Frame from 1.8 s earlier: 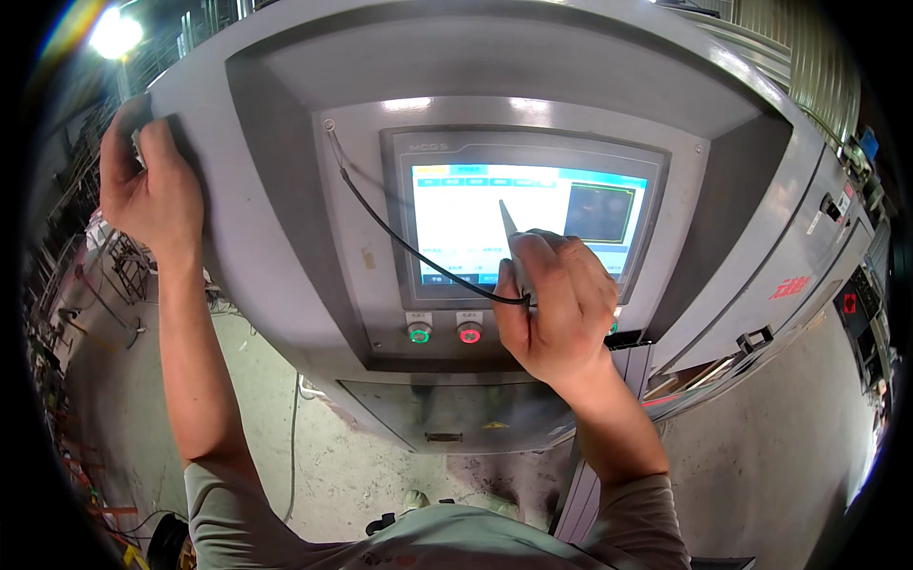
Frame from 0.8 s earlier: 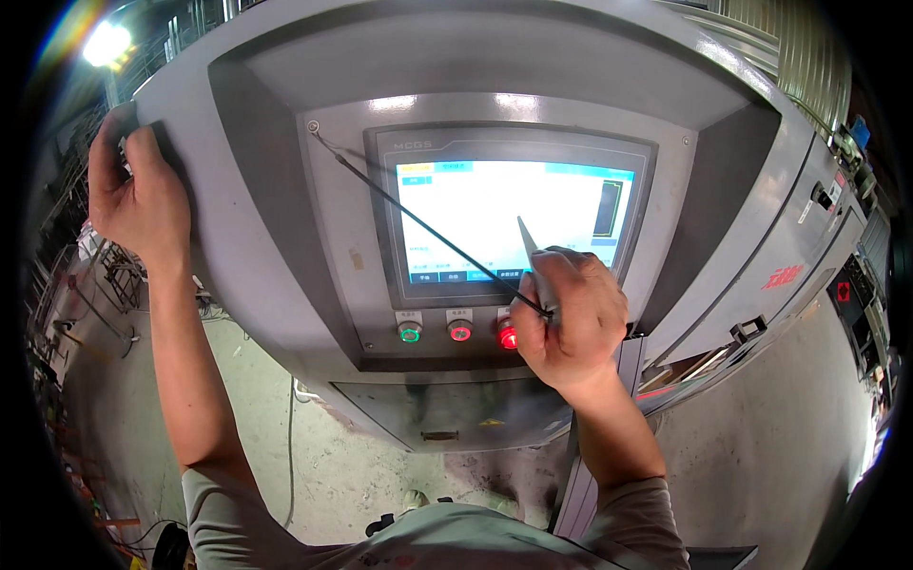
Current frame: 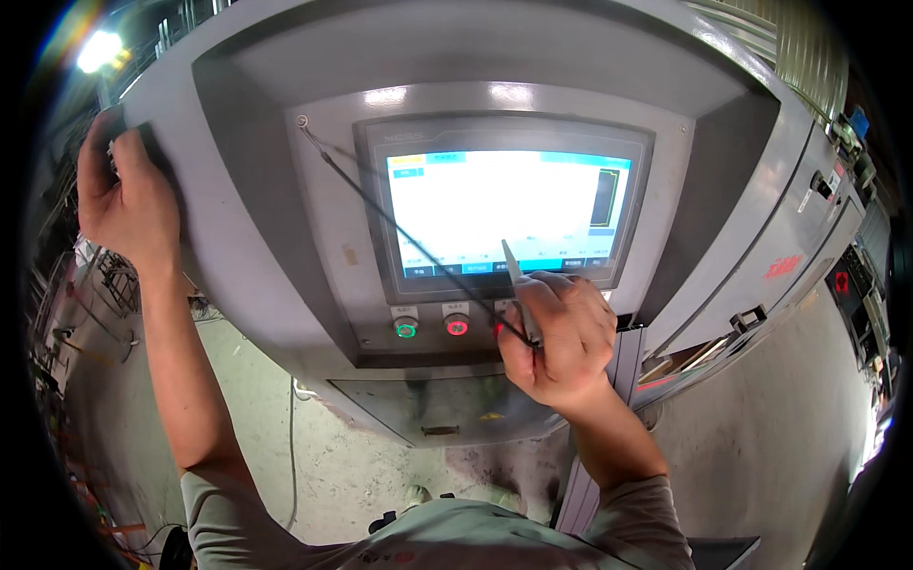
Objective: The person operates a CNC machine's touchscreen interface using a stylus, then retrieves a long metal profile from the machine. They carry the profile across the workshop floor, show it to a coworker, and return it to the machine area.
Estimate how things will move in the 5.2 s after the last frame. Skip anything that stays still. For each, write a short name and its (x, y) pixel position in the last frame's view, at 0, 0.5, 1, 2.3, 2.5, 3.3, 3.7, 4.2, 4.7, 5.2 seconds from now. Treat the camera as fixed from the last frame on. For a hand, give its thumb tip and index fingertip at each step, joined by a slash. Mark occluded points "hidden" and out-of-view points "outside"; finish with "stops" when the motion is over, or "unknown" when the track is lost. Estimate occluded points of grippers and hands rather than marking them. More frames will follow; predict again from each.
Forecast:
gray tethered stylus: (518, 285) (544, 282) (511, 322) (578, 309) (590, 304) (566, 304) (526, 290) (555, 299) (530, 299) (526, 292)
right hand: (525, 311)/(530, 286) (537, 303)/(554, 283) (502, 333)/(521, 311) (566, 325)/(588, 304) (579, 319)/(601, 298) (557, 321)/(578, 300) (521, 320)/(537, 291) (542, 322)/(564, 298) (526, 320)/(543, 298) (521, 313)/(535, 290)

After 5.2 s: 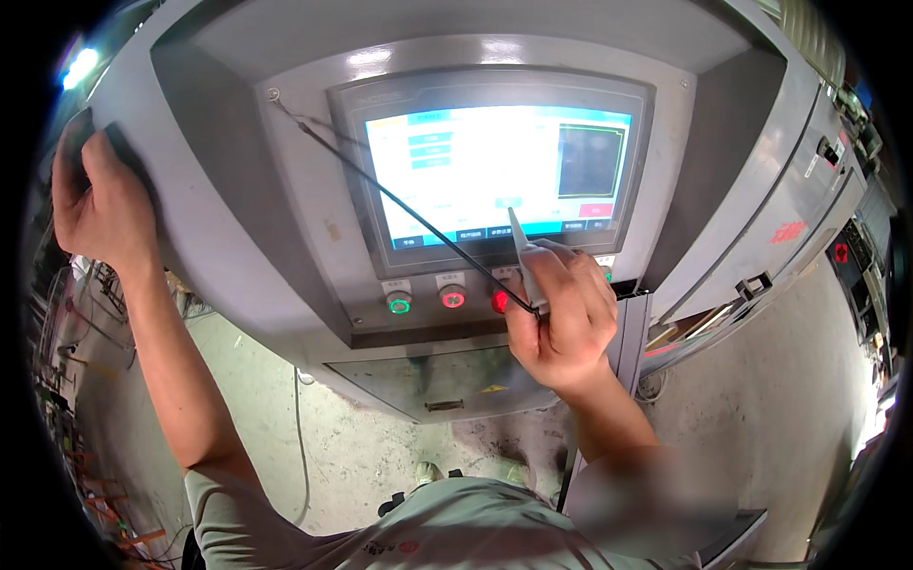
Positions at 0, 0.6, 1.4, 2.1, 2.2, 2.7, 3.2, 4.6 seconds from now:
gray tethered stylus: (525, 258) (457, 282) (475, 255) (496, 204) (501, 207) (621, 222) (495, 290) (368, 307)
long dark gray metal profile: (608, 402) (608, 402) (608, 402) (608, 402) (608, 402) (608, 402) (608, 402) (589, 467)
right hand: (520, 281)/(534, 255) (448, 313)/(440, 282) (451, 292)/(445, 256) (477, 247)/(478, 194) (488, 250)/(491, 198) (612, 238)/(631, 207) (476, 319)/(482, 287) (564, 490)/(620, 478)

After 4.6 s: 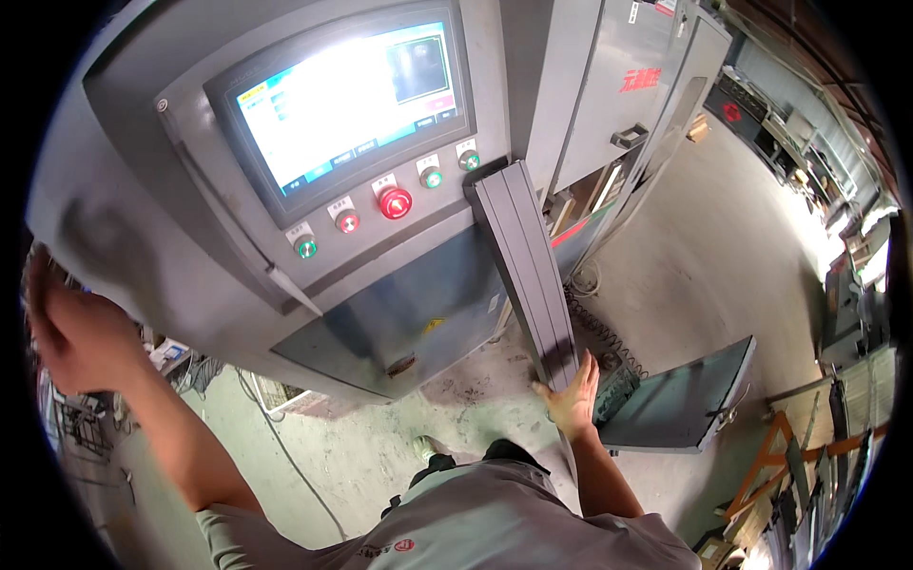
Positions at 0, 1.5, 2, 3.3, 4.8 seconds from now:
long dark gray metal profile: (558, 359) (233, 494) (155, 467) (99, 501) hidden
right hand: (544, 386)/(590, 353) (241, 508)/(252, 512) (144, 463)/(155, 469) unknown

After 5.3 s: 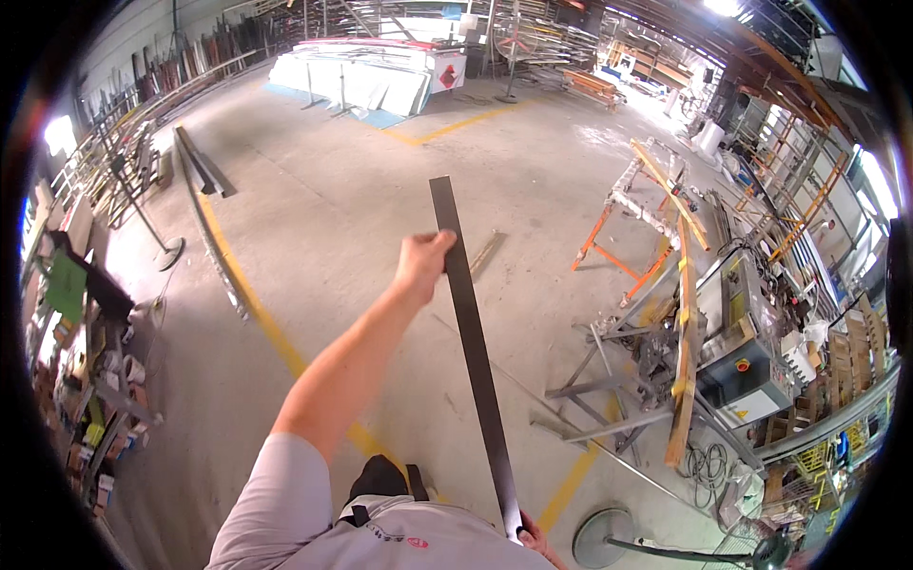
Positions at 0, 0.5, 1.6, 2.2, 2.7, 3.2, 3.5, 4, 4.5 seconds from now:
long dark gray metal profile: (499, 463) (517, 234) (595, 118) (610, 106) (621, 99) (637, 104) (646, 105) (666, 110) (679, 114)
left hand: (449, 234)/(455, 248) (507, 95)/(511, 99) (598, 83)/(600, 84) (611, 83)/(614, 85) (625, 83)/(626, 83) (643, 89)/(645, 90) (651, 94)/(653, 96) (675, 101)/(675, 102) (683, 104)/(684, 105)
right hand: (515, 534)/(518, 512) (520, 363)/(521, 365) (593, 159)/(590, 167) (609, 125)/(606, 132) (620, 113)/(617, 119) (632, 116)/(629, 120) (645, 113)/(641, 117) (660, 118)/(656, 121) (677, 120)/(674, 123)

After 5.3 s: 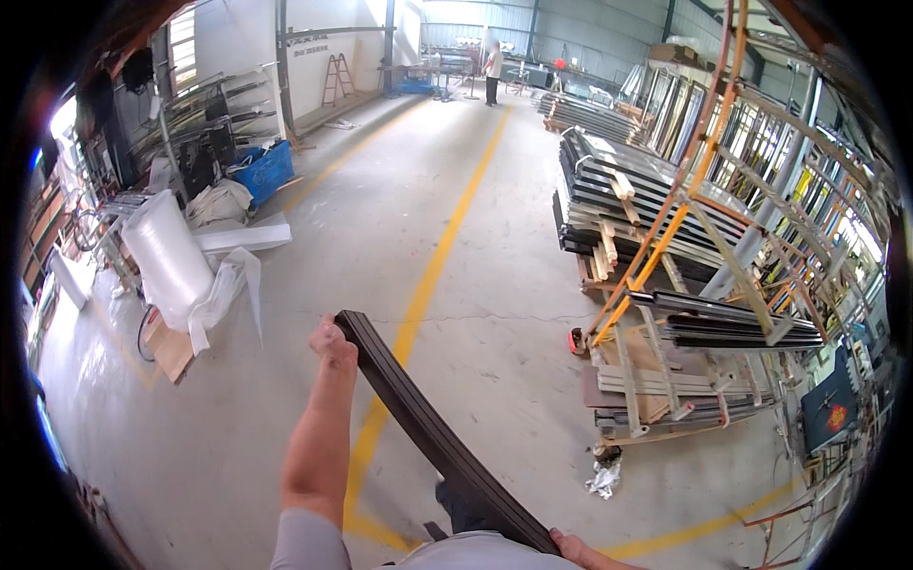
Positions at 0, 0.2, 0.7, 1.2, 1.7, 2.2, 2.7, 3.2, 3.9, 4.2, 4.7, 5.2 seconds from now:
long dark gray metal profile: (449, 456) (424, 376) (409, 245) (411, 174) (408, 139) (420, 109) (427, 98) (433, 87) (460, 65) (458, 63) (453, 68) (449, 69)
left hand: (332, 312)/(334, 318) (337, 253)/(342, 255) (358, 165)/(360, 167) (388, 121)/(388, 124) (391, 92)/(390, 94) (408, 82)/(410, 83) (420, 76)/(422, 77) (427, 72)/(430, 74) (441, 71)/(444, 72) (442, 68)/(444, 68) (437, 75)/(437, 77) (426, 81)/(427, 82)
right hand: (552, 531)/(554, 546) (513, 462)/(513, 485) (473, 323)/(473, 347) (445, 231)/(448, 251) (440, 190)/(438, 204) (437, 139)/(439, 148) (434, 122)/(436, 127) (439, 103)/(440, 106) (459, 64)/(460, 66) (458, 64)/(459, 65) (456, 64)/(455, 65) (461, 58)/(465, 59)

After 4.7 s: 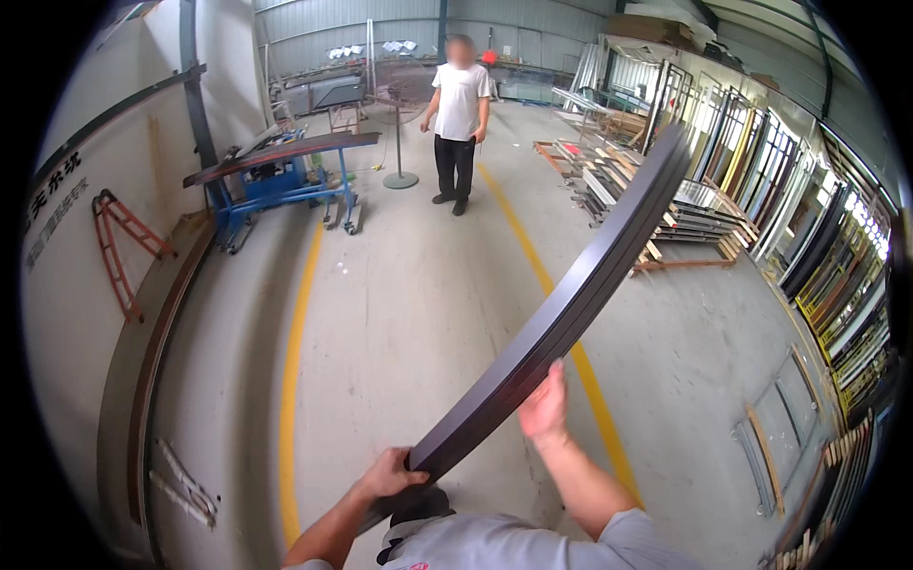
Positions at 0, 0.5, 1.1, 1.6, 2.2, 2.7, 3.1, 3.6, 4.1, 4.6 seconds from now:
long dark gray metal profile: (521, 370) (411, 250) (385, 187) (390, 149) (396, 141) (392, 134) (386, 171) (397, 124) (395, 125) (396, 140)
left hand: (426, 476)/(424, 463) (329, 392)/(331, 387) (337, 262)/(340, 268) (343, 202)/(350, 204) (342, 188)/(349, 186) (342, 178)/(348, 177) (347, 176)/(349, 177) (362, 153)/(360, 156) (361, 152)/(360, 155) (344, 178)/(348, 182)
right hand: (559, 362)/(533, 347) (456, 154)/(472, 158) (418, 126)/(430, 132) (427, 111)/(426, 113) (428, 107)/(426, 108) (423, 103)/(419, 102) (460, 110)/(456, 109) (413, 104)/(421, 96) stops

